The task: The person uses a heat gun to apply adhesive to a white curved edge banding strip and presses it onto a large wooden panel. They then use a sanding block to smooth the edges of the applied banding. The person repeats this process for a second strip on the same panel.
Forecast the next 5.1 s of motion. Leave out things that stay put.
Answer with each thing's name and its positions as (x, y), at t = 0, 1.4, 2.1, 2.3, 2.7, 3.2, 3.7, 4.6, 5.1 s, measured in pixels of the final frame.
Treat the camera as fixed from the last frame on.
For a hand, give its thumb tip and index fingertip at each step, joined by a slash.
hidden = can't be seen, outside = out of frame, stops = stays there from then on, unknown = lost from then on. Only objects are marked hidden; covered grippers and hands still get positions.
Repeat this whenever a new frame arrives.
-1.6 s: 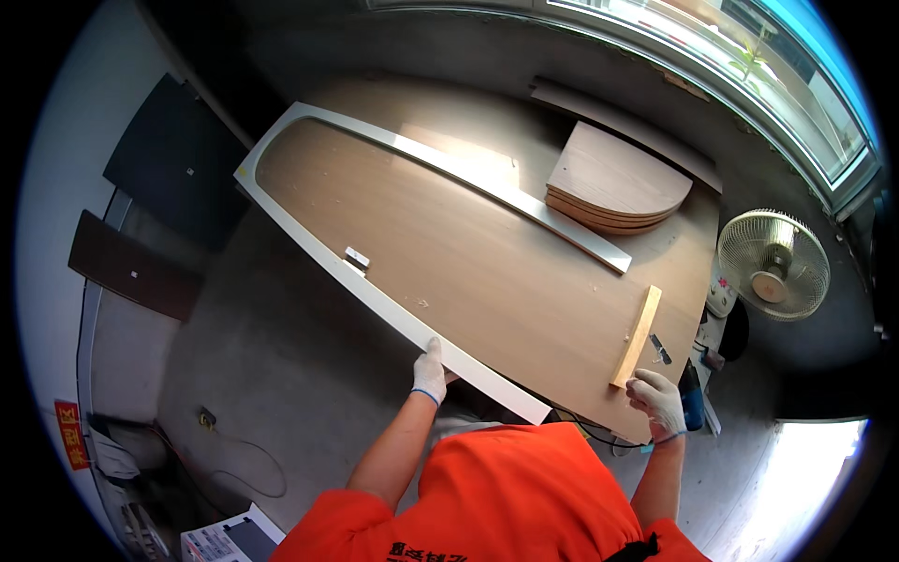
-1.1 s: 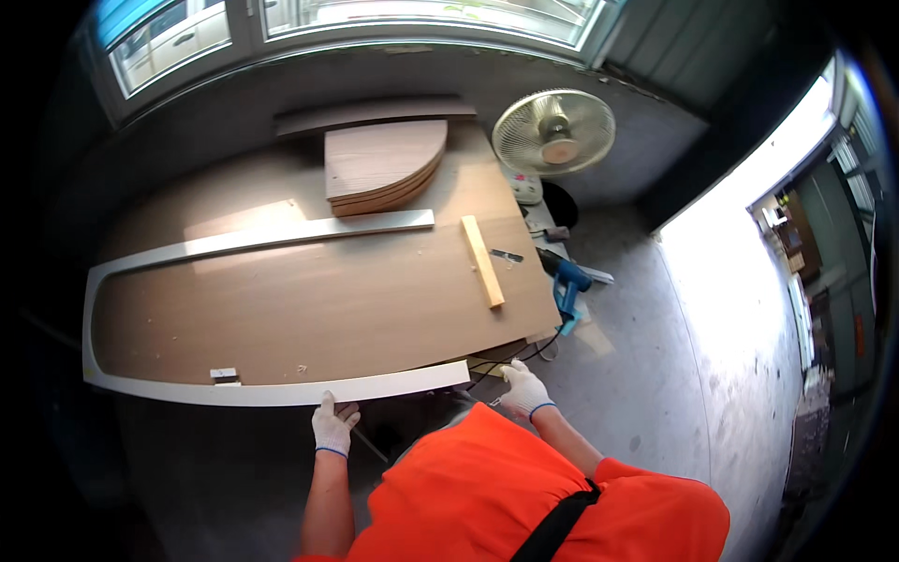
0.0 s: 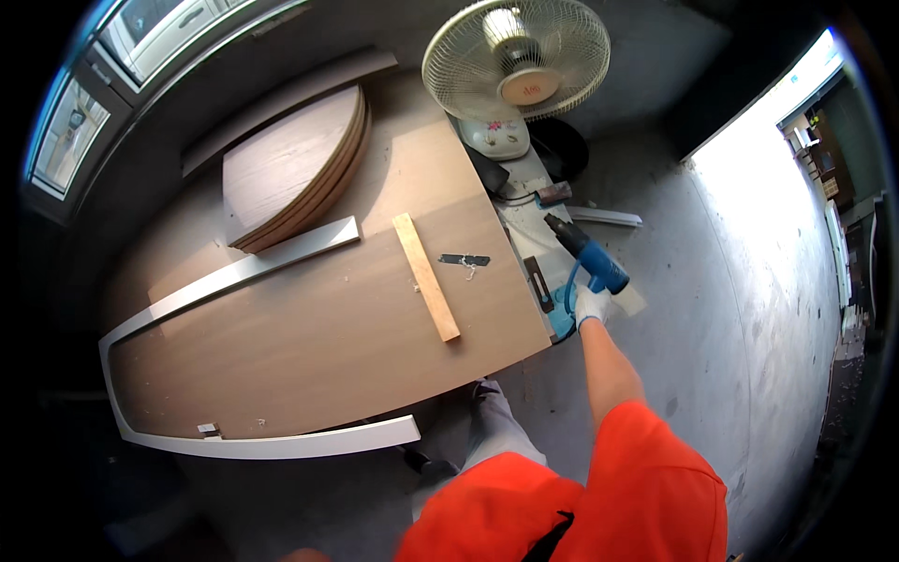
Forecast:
blue heat gun: (596, 261) (149, 412) (141, 384) stops
left hand: (362, 541)/(366, 538) (162, 517)/(161, 514) (143, 419)/(133, 413) (142, 420)/(132, 413) stops
right hand: (579, 286)/(593, 288) (157, 431)/(163, 421) (146, 393)/(151, 383) (144, 390)/(148, 381) stops

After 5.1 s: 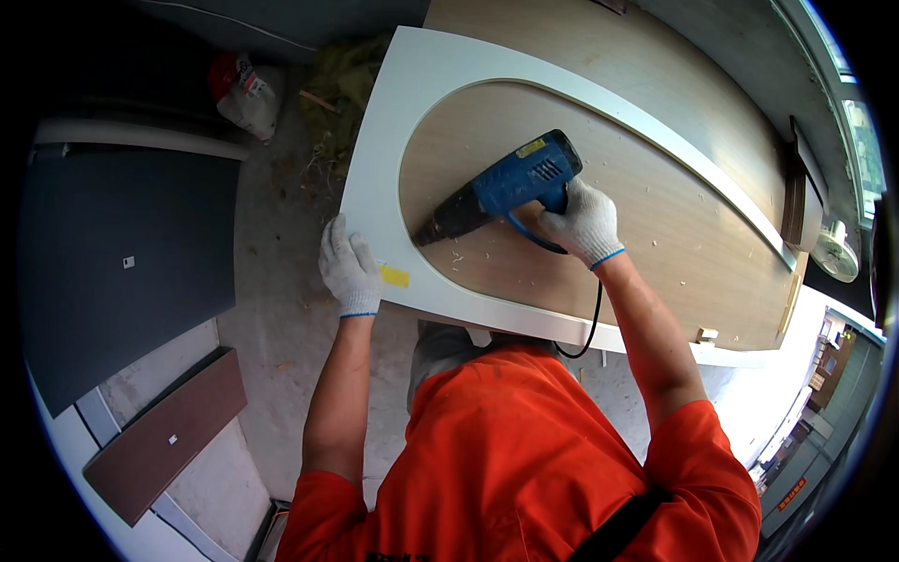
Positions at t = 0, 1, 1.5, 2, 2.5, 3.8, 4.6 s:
blue heat gun: (511, 183) (544, 180) (646, 240) (669, 243) stops
left hand: (357, 236)/(340, 216) (404, 267)/(408, 232) (399, 264)/(399, 241) (380, 299)/(409, 243) (407, 298)/(426, 262) (405, 293)/(427, 252) (354, 253)/(405, 251)
right hand: (547, 212)/(559, 195) (562, 210)/(576, 202) (643, 274)/(647, 278) (465, 317)/(492, 280) (407, 309)/(437, 267) (412, 297)/(431, 265) (377, 286)/(420, 247)

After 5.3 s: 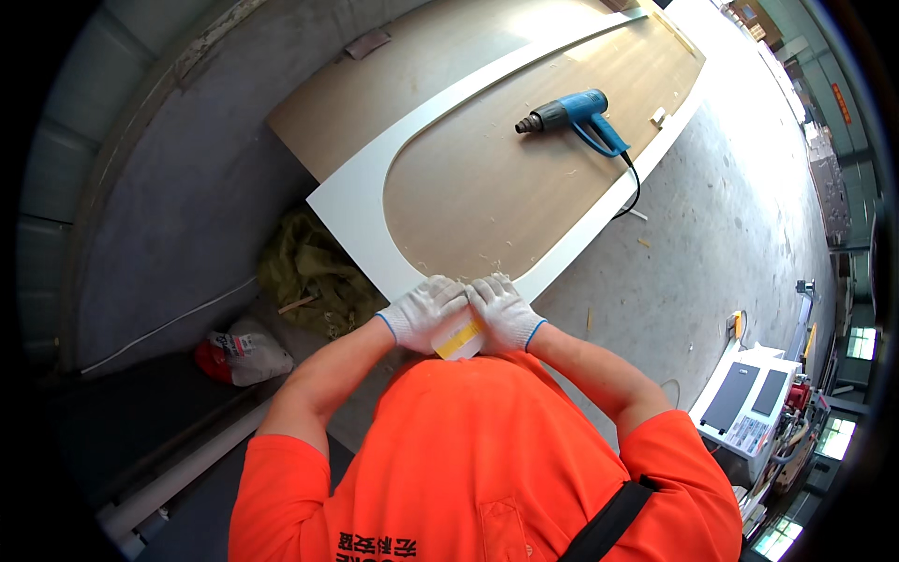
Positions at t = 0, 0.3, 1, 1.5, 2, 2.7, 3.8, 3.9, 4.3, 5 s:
left hand: (447, 336)/(470, 297) (445, 337)/(470, 296) (405, 327)/(412, 270) (440, 337)/(459, 288) stops

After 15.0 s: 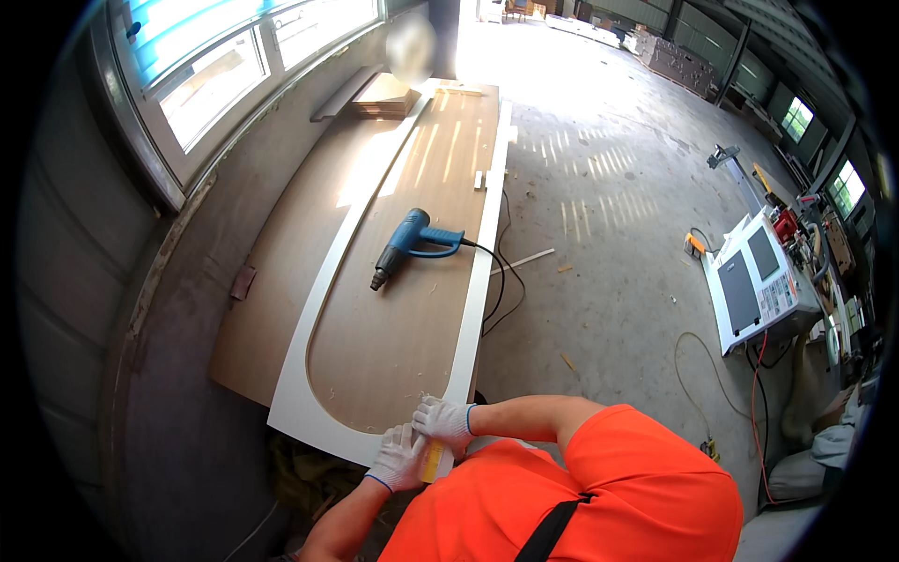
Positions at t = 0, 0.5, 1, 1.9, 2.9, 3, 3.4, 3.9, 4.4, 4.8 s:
right hand: (461, 447)/(421, 425) (458, 447)/(419, 426) (461, 448)/(420, 425) (459, 446)/(430, 423) (469, 433)/(444, 393) (458, 436)/(441, 399) (295, 542)/outside (211, 541)/(208, 528) (445, 254)/(459, 234) (442, 261)/(448, 249)

